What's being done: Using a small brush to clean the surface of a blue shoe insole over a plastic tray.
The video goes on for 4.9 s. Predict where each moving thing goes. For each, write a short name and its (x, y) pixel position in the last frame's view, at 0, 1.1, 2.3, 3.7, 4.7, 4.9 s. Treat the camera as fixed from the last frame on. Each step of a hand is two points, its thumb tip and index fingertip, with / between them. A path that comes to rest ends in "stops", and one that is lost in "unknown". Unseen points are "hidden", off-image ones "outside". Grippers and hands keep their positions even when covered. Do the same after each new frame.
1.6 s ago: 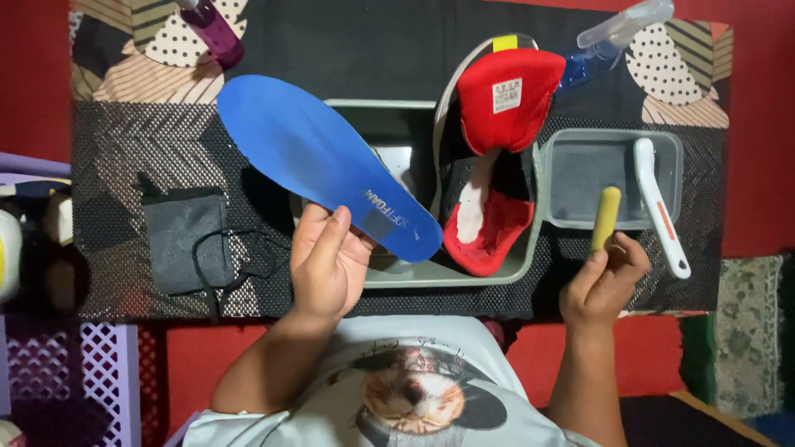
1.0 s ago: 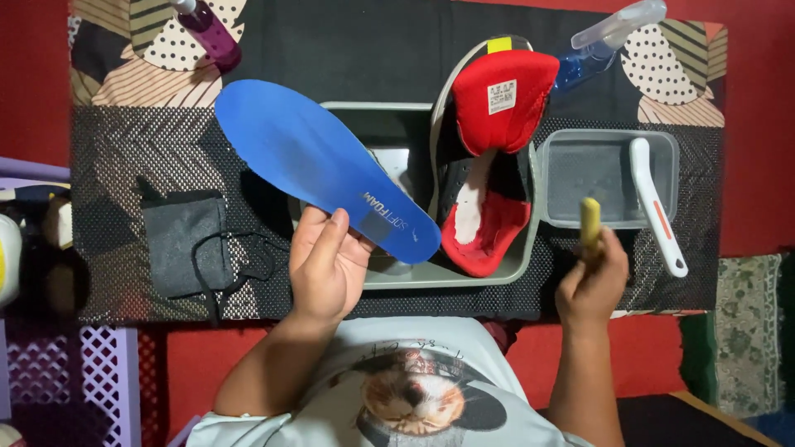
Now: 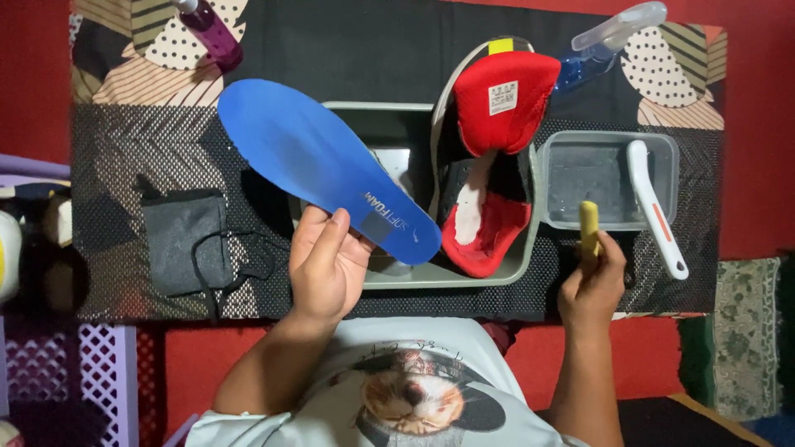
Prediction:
blue shoe insole: (328, 168) (387, 192) (401, 207) (379, 191) (406, 220) (404, 227)
small yellow-handled brush: (589, 236) (477, 227) (478, 234) (453, 220) (479, 196) (457, 195)
left hand: (340, 212)/(350, 178) (377, 237)/(393, 206) (371, 243)/(387, 196) (361, 229)/(377, 200) (383, 252)/(408, 223) (381, 256)/(401, 210)
right hand: (592, 262)/(603, 233) (496, 243)/(484, 214) (506, 247)/(481, 230) (476, 245)/(458, 220) (484, 217)/(475, 192) (474, 223)/(463, 198)

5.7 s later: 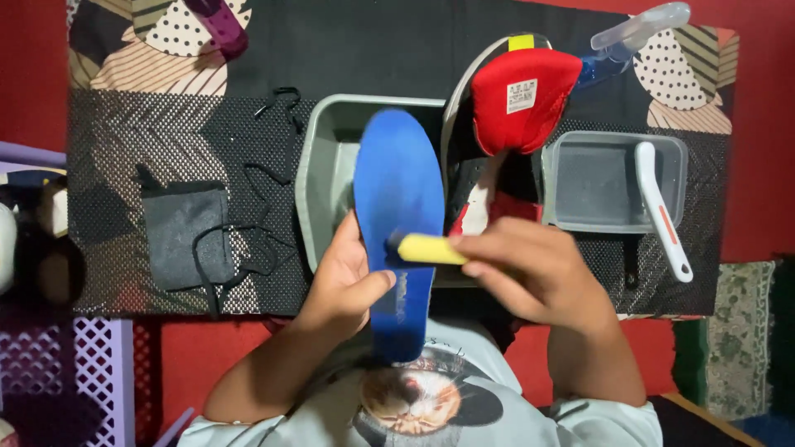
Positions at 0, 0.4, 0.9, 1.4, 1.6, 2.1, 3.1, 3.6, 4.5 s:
blue shoe insole: (399, 226) (407, 244) (394, 245) (393, 233) (404, 243) (384, 213) (356, 196) (349, 200) (341, 197)
small yellow-handled brush: (450, 252) (467, 224) (456, 238) (466, 247) (462, 187) (401, 258) (411, 230) (414, 213) (412, 209)
left hand: (392, 276)/(394, 214) (407, 280)/(412, 213) (394, 277)/(394, 200) (392, 272)/(400, 211) (402, 275)/(412, 219) (353, 214)/(368, 177) (338, 234)/(345, 211) (335, 217)/(353, 186) (329, 217)/(346, 186)
right hand: (470, 261)/(451, 244) (485, 237)/(468, 220) (476, 244)/(456, 232) (480, 254)/(463, 237) (481, 218)/(468, 190) (419, 274)/(400, 252) (427, 255)/(417, 227) (432, 237)/(423, 213) (426, 235)/(418, 207)

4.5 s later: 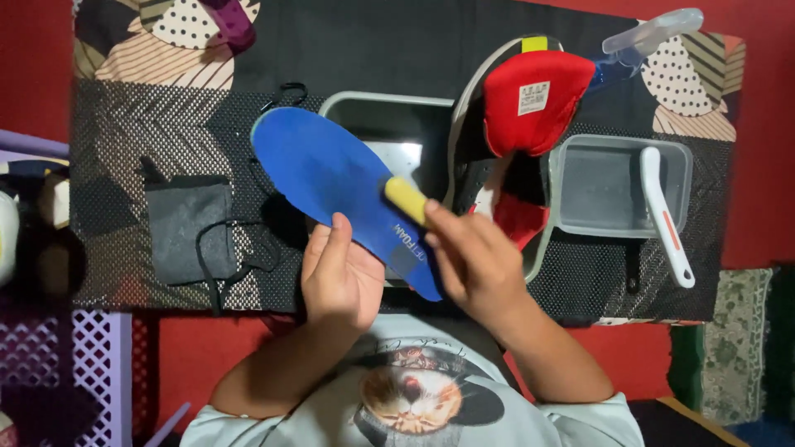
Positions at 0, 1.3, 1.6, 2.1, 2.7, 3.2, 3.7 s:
blue shoe insole: (348, 196) (334, 194) (343, 184) (338, 187) (330, 212) stops
small yellow-handled brush: (420, 210) (432, 206) (405, 243) (438, 231) (425, 251) (407, 254) (411, 248)
left hand: (335, 216)/(353, 186) (324, 214)/(340, 181) (329, 212)/(340, 183) (334, 208)/(341, 172) (323, 239)/(242, 178) (371, 272)/(278, 176) (367, 263)/(278, 175)
right hand: (433, 236)/(426, 208) (444, 236)/(436, 206) (427, 267)/(413, 243) (445, 258)/(445, 224) (413, 282)/(431, 244) (410, 285)/(406, 248) (404, 270)/(408, 225)

